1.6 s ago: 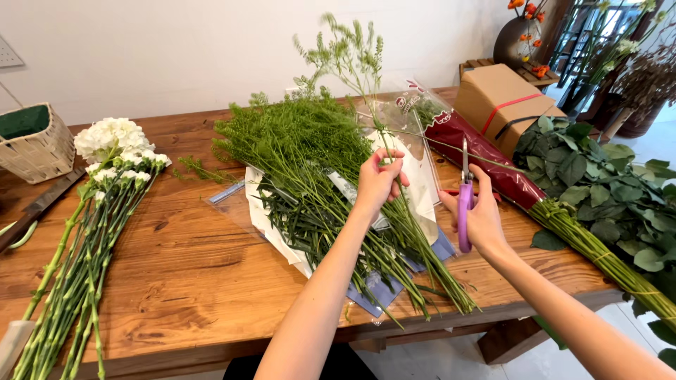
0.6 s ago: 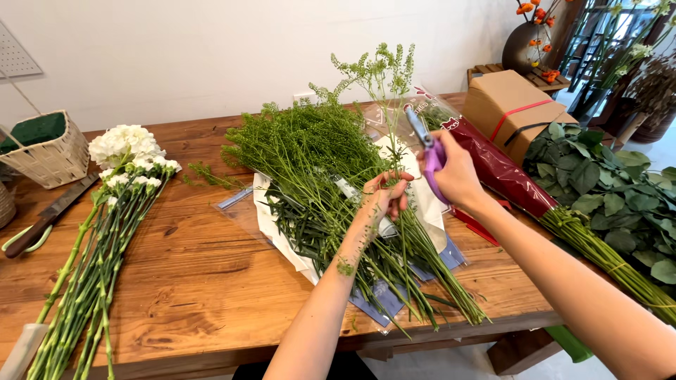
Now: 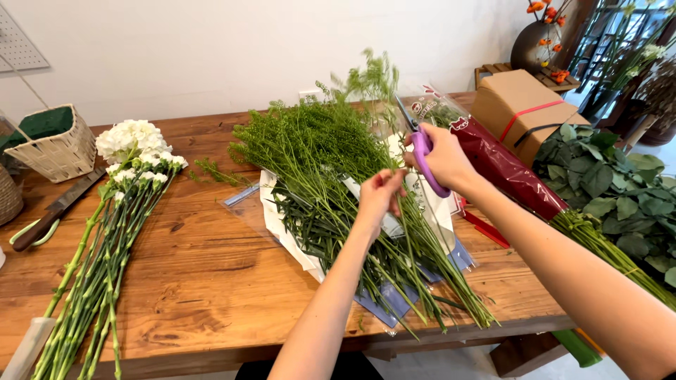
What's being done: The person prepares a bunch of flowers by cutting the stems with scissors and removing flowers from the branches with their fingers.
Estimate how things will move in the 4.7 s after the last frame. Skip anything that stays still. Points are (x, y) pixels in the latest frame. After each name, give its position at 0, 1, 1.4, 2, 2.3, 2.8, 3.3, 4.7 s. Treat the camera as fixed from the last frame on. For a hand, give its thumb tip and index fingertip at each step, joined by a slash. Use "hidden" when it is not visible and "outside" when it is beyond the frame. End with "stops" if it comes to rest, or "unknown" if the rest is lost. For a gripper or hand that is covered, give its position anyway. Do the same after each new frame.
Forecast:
purple-handled scissors: (420, 148) (475, 167) (498, 188) (458, 270) (444, 288) (446, 282) (436, 275) (467, 252)
feathery green stem: (407, 174) (454, 202) (444, 181) (323, 178) (322, 185) (325, 193) (333, 196) hidden
left hand: (402, 174)/(406, 174) (467, 215)/(461, 222) (453, 178)/(449, 185) (320, 159)/(322, 167) (317, 168)/(318, 176) (318, 176)/(320, 183) (327, 180)/(329, 186) (434, 247)/(426, 262)
right hand: (398, 162)/(407, 149) (447, 161)/(461, 168) (474, 164)/(476, 176) (435, 227)/(430, 284) (423, 245)/(415, 296) (422, 246)/(421, 292) (415, 236)/(414, 281) (443, 262)/(447, 254)

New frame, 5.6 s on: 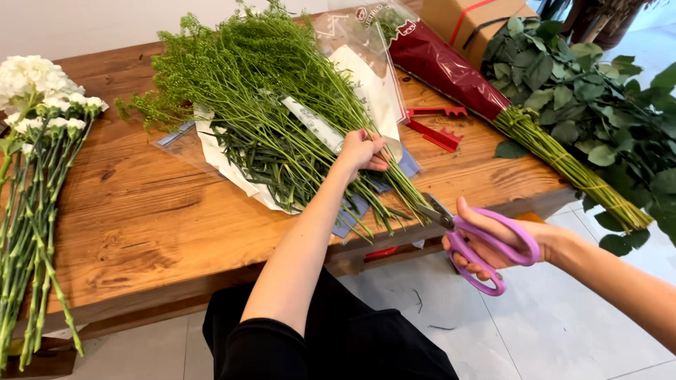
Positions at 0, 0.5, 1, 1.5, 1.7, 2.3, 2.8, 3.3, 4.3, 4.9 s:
purple-handled scissors: (475, 237) (459, 231) (429, 163) (392, 149) (394, 148) (392, 128) (412, 116) (461, 112) (445, 114) (429, 123)
slender green stem: (364, 142) (365, 138) (318, 108) outside outside hidden hidden hidden hidden hidden
long green sprig: hidden hidden hidden hidden hidden (286, 107) outside outside (32, 58) hidden
thick branching green stem: hidden hidden hidden hidden hidden (368, 123) (383, 98) (420, 87) (410, 102) (391, 112)
left hand: (385, 139)/(382, 144) (379, 133)/(377, 140) (328, 93)/(330, 97) outside outside (299, 100)/(299, 108) outside outside (59, 46)/(61, 48) (333, 112)/(331, 128)
right hand: (455, 190)/(452, 257) (442, 191)/(434, 239) (403, 169)/(414, 172) (387, 156)/(393, 142) (381, 153)/(392, 151) (365, 134)/(377, 127) (392, 127)/(400, 111) (441, 121)/(448, 107) (424, 120)/(420, 110) (403, 131)/(402, 123)

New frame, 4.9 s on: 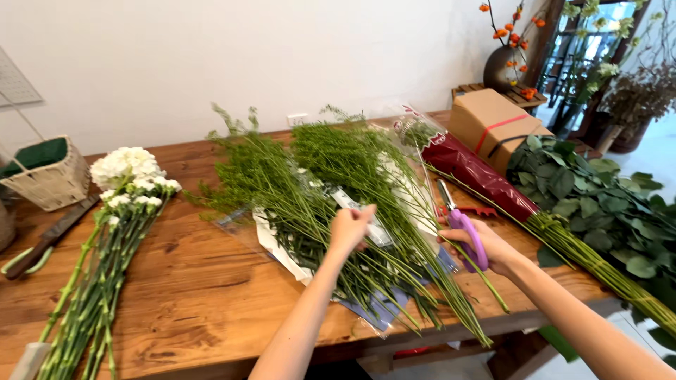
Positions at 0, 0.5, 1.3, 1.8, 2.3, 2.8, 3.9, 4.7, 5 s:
purple-handled scissors: (463, 228) (497, 268) (497, 298) (479, 301) (469, 257) (467, 243) (466, 286) (420, 268) (435, 257)
thick branching green stem: (428, 216) (424, 242) (430, 245) (425, 240) (425, 240) (423, 239) (400, 243) (405, 250) (405, 250)
small green sprig: hidden (393, 215) (402, 203) (372, 179) (262, 134) hidden hidden hidden hidden
small green sprig: hidden hidden hidden hidden hidden hidden (371, 183) (335, 101) (251, 100)
left hand: (374, 211)/(371, 223) (413, 237)/(411, 235) (426, 224)/(423, 219) (407, 200)/(405, 195) (347, 203)/(347, 197) (387, 213)/(380, 219) (400, 205)/(407, 220) (340, 94)/(348, 99) (283, 133)/(297, 149)
right hand: (439, 234)/(437, 225) (474, 253)/(477, 273) (487, 248)/(473, 307) (453, 272)/(458, 302) (448, 267)/(456, 253) (438, 255)/(450, 230) (469, 305)/(450, 270) (415, 269)/(417, 265) (418, 268)/(425, 256)

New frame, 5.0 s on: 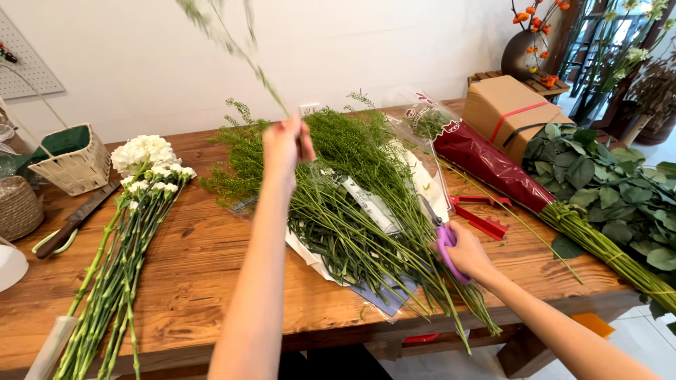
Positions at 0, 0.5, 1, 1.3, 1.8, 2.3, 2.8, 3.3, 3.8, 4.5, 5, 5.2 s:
purple-handled scissors: (445, 241) (438, 250) (473, 228) (466, 237) (450, 235) (448, 246) (461, 244) (481, 265) (471, 270) (480, 267) (466, 266) (476, 247)
thick branching green stem: (417, 232) (417, 232) (441, 213) (430, 216) (422, 223) (417, 226) (416, 222) (411, 234) (423, 238) (426, 229) (421, 243) (421, 243)
small green sprig: (264, 79) (286, 181) hidden hidden hidden hidden hidden hidden hidden hidden hidden hidden
small green sprig: hidden hidden hidden hidden hidden hidden (369, 184) (369, 180) (314, 171) hidden hidden hidden
small green sprig: hidden hidden hidden hidden hidden hidden hidden hidden hidden (419, 170) (412, 153) (356, 104)
left hand: (296, 113)/(309, 129) (338, 210)/(324, 216) (426, 199)/(420, 209) (429, 204)/(423, 204) (430, 207)/(413, 203) (415, 201)/(415, 202) (397, 202)/(401, 207) (401, 199)/(405, 204) (353, 199)/(353, 201) (440, 209)/(439, 209) (424, 195)/(426, 198) (376, 161)/(376, 164)
right hand: (427, 251)/(435, 239) (434, 258)/(429, 242) (454, 224)/(457, 219) (439, 232)/(448, 227) (426, 239)/(437, 230) (424, 240)/(432, 232) (434, 251)/(441, 237) (483, 285)/(467, 248) (472, 288)/(467, 264) (477, 279)/(474, 254) (469, 278)/(464, 258) (469, 259)/(469, 240)

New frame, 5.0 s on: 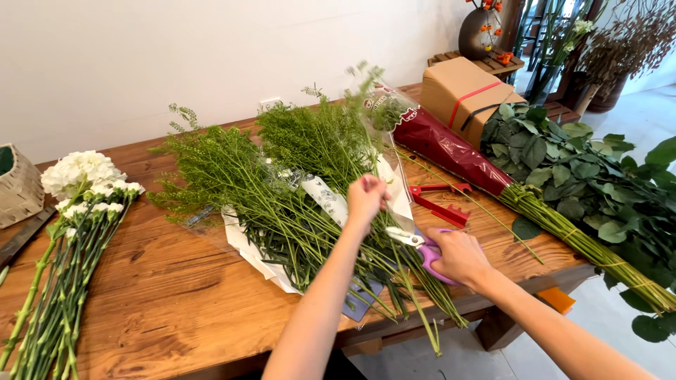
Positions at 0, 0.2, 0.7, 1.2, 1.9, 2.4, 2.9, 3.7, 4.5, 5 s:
purple-handled scissors: (429, 250) (438, 231) (392, 231) (413, 212) (406, 233) (427, 243) (421, 234) (412, 220) (401, 236) (410, 241)
thick branching green stem: (386, 232) (386, 232) (384, 225) (392, 200) (374, 221) (375, 218) (377, 227) (400, 209) (357, 224) (362, 237)
small green sprig: (365, 142) (300, 98) (244, 186) hidden hidden hidden hidden hidden hidden hidden
small green sprig: hidden hidden hidden hidden (338, 171) (344, 156) (293, 120) hidden hidden hidden
small green sprig: hidden hidden hidden hidden hidden hidden hidden hidden (331, 166) (337, 128)
left hand: (382, 184)/(384, 187) (328, 155)/(329, 158) (294, 218)/(276, 214) (380, 165)/(383, 169) (368, 212)/(366, 207) (376, 196)/(368, 195) (325, 158)/(322, 158) (356, 186)/(352, 192) (354, 212)/(347, 207) (360, 200)/(358, 201)
right hand: (433, 262)/(427, 243) (431, 243)/(431, 224) (384, 244)/(383, 232) (386, 214)/(391, 205) (389, 251)/(397, 237) (428, 259)/(416, 227) (403, 241)/(414, 232) (390, 223)/(400, 211) (386, 251)/(395, 232) (408, 254)/(399, 228)

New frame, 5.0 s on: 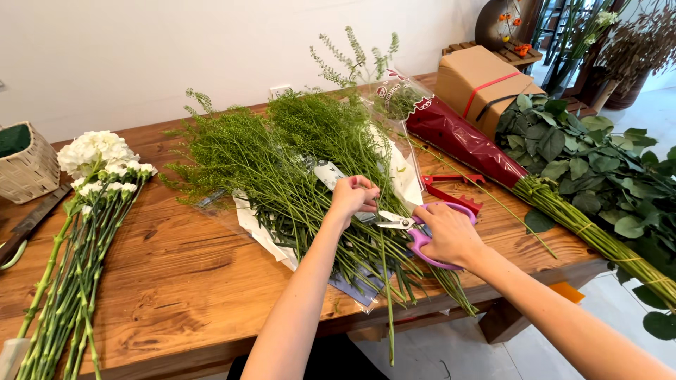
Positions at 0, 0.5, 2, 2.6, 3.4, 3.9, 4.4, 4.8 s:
purple-handled scissors: (427, 232) (419, 235) (434, 194) (410, 233) (436, 226) (443, 253) (430, 248) (439, 243)
thick branching green stem: (378, 227) (376, 226) (406, 186) (380, 220) (375, 201) (327, 149) (315, 139) (323, 147)
small green sprig: (357, 116) (334, 90) hidden hidden hidden hidden hidden hidden
left hand: (378, 190)/(375, 191) (364, 176)/(362, 178) (399, 165)/(397, 164) (370, 212)/(370, 208) (371, 176)/(364, 173) (319, 120)/(308, 112) (311, 122)/(301, 117) (323, 137)/(314, 134)
right hand: (425, 246)/(416, 219) (420, 245)/(417, 227) (402, 191)/(414, 182) (387, 238)/(394, 226) (412, 207)/(412, 216) (433, 211)/(413, 257) (414, 209)/(404, 252) (416, 217)/(418, 241)

